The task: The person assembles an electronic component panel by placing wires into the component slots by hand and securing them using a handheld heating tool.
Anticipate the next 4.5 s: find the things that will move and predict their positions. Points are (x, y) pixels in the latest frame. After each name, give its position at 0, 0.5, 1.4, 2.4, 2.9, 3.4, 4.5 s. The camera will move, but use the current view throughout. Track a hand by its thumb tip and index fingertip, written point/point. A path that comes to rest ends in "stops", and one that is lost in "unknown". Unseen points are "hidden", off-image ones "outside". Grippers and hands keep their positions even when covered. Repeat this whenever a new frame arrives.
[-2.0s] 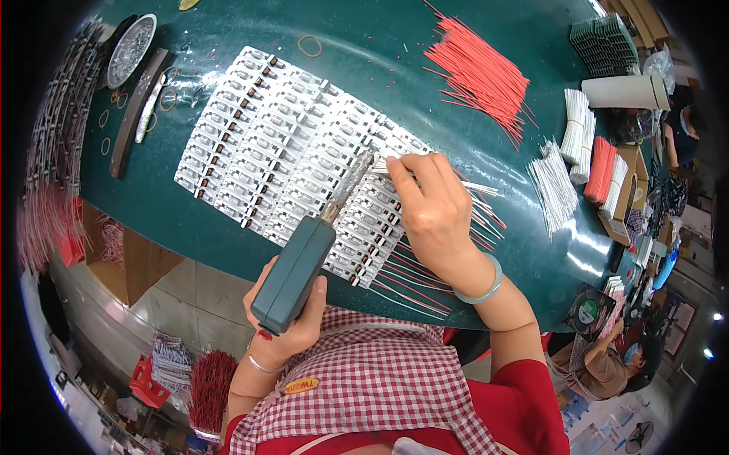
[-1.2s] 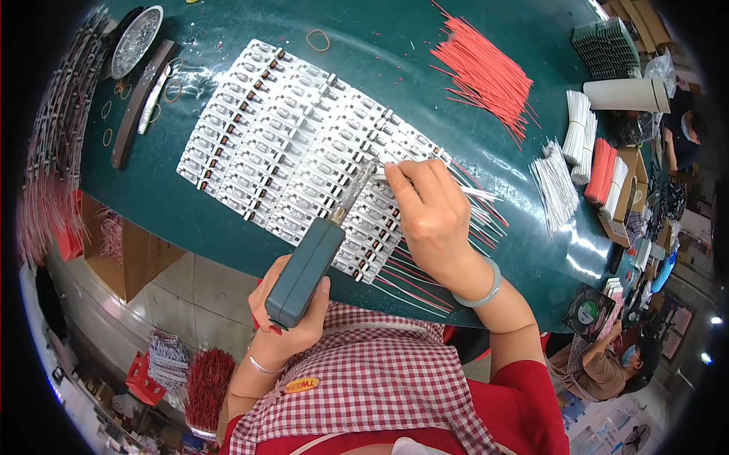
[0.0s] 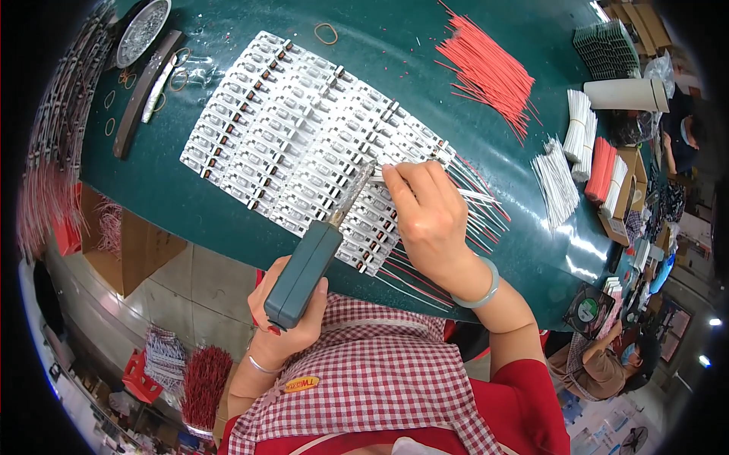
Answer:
dark green soldering gun: (314, 254) (299, 263) (307, 263) (305, 268) (289, 279) (293, 281) (297, 277)
small bunch of white wires: (436, 187) (435, 185) (428, 196) (421, 203) (418, 204) (412, 215) (411, 215)
left hand: (319, 287)/(314, 272) (313, 290)/(306, 272) (311, 295)/(308, 283) (309, 299)/(304, 284) (300, 306)/(293, 287) (301, 309)/(295, 292) (302, 308)/(297, 293)
right hand: (397, 201)/(392, 167) (397, 198)/(391, 166) (389, 206)/(384, 176) (384, 217)/(377, 186) (385, 216)/(376, 185) (380, 222)/(369, 192) (380, 220)/(368, 190)

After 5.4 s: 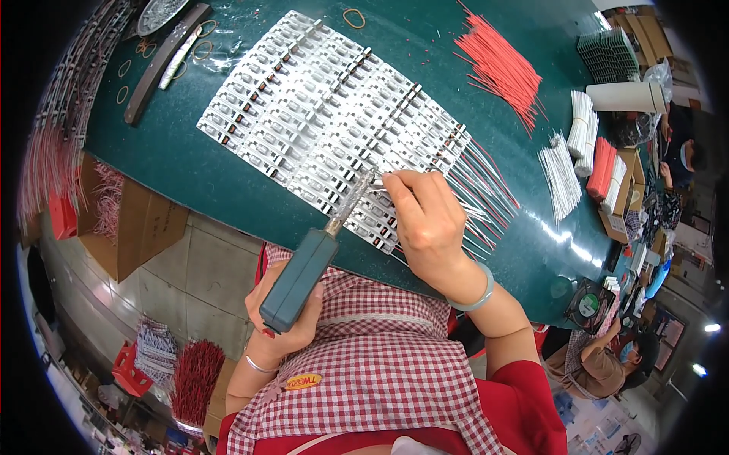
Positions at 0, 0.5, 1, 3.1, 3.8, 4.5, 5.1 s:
dark green soldering gun: (311, 259) (299, 265) (299, 267) (296, 275) (294, 279) stops
small bunch of white wires: (431, 199) (430, 198) (428, 202) (415, 214) (409, 221) (409, 219) (403, 226)
left hand: (315, 291)/(312, 275) (308, 295)/(302, 277) (310, 297)/(302, 277) (303, 304)/(299, 289) (302, 308)/(295, 291) stops
right hand: (401, 202)/(393, 174) (398, 203)/(392, 174) (396, 208)/(391, 180) (388, 210)/(374, 188) (382, 218)/(369, 200) (383, 217)/(368, 199) (372, 221)/(361, 207)

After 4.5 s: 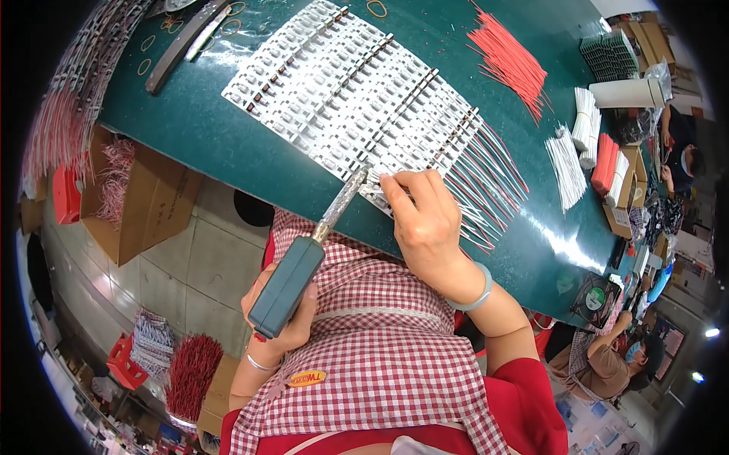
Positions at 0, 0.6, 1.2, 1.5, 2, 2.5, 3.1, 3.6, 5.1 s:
dark green soldering gun: (298, 266) (303, 266) (302, 266) (294, 270) (299, 271) (292, 271) (266, 258) (255, 251) (242, 229)
small bunch of white wires: (425, 199) (418, 206) (418, 206) (417, 206) (414, 213) (414, 212) (501, 210) (478, 173) hidden
left hand: (307, 291)/(301, 278) (309, 294)/(302, 277) (307, 295)/(303, 282) (305, 298)/(298, 283) (306, 299)/(299, 285) (306, 298)/(298, 287) (288, 287)/(279, 265) (279, 277)/(260, 255) (268, 258)/(243, 232)
right hand: (399, 198)/(385, 177) (387, 202)/(378, 185) (388, 200)/(379, 182) (388, 201)/(379, 182) (386, 210)/(374, 190) (385, 208)/(373, 189) (509, 214)/(498, 197) (452, 170)/(454, 160) (589, 149)/(593, 152)

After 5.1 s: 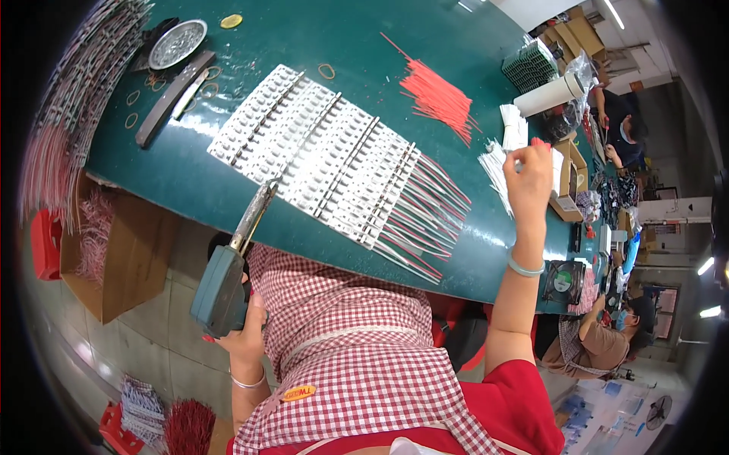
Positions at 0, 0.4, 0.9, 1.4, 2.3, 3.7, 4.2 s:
dark green soldering gun: (228, 271) (231, 243) (237, 220) (239, 204) (314, 186) (320, 192) (334, 195)
small bunch of red wires: hidden hidden (445, 104) (435, 117) (423, 155) (419, 160) (419, 163)
left hand: (253, 296)/(229, 273) (253, 274)/(232, 245) (259, 251)/(238, 220) (266, 241)/(243, 202) (327, 224)/(317, 193) (332, 220)/(325, 203) (335, 223)/(332, 208)
right hand: (514, 154)/(518, 154) (431, 126)/(433, 103) (437, 108)/(431, 91) (426, 132)/(421, 128) (397, 158)/(389, 138) (392, 170)/(388, 144) (395, 167)/(386, 144)

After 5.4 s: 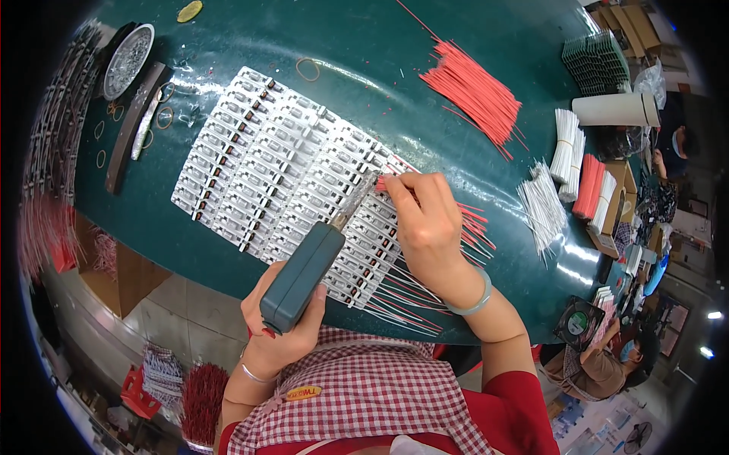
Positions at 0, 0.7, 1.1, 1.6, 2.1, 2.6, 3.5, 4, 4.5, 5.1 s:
dark green soldering gun: (314, 256) (302, 262) (301, 266) (309, 267) (297, 273) (299, 275) (299, 277) (308, 276) (299, 278) (295, 285)
small bunch of red wires: (434, 201) (434, 202) (429, 213) (428, 213) (428, 212) (422, 223) (420, 221) (421, 220) (421, 219) (418, 230)
left hand: (318, 290)/(312, 274) (313, 294)/(308, 277) (310, 299)/(304, 281) (312, 298)/(308, 285) (309, 303)/(302, 288) (307, 308)/(300, 292) (306, 309)/(300, 298) (308, 307)/(304, 297) (307, 309)/(302, 297) (304, 316)/(295, 300)
right hand: (399, 205)/(393, 176) (398, 205)/(391, 177) (394, 213)/(389, 186) (394, 214)/(387, 185) (392, 215)/(386, 185) (387, 215)/(378, 198) (388, 223)/(378, 197) unknown

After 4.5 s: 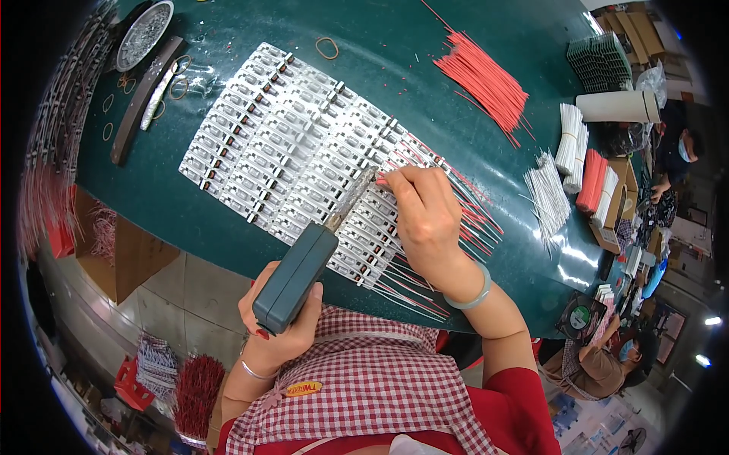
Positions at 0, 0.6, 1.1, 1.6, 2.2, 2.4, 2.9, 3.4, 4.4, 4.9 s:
dark green soldering gun: (308, 256) (303, 263) (307, 265) (296, 271) (304, 272) (296, 277) (305, 272) (281, 278) (285, 284) (286, 287)
small bunch of red wires: (434, 199) (431, 210) (429, 208) (427, 218) (422, 219) (422, 219) (422, 218) (420, 218) (414, 222) (411, 227)
left hand: (314, 289)/(310, 276) (311, 297)/(303, 279) (311, 297)/(306, 287) (306, 302)/(298, 284) (307, 303)/(303, 293) (304, 306)/(299, 295) (308, 303)/(302, 289) (303, 309)/(295, 296) (297, 314)/(291, 298) (297, 317)/(289, 299)
right hand: (400, 200)/(394, 173) (394, 209)/(391, 185) (398, 202)/(387, 183) (392, 218)/(387, 193) (387, 218)/(381, 192) (386, 220)/(380, 194) (386, 220)/(380, 191) (385, 218)/(380, 192) (380, 228)/(372, 202) (378, 234)/(370, 211)

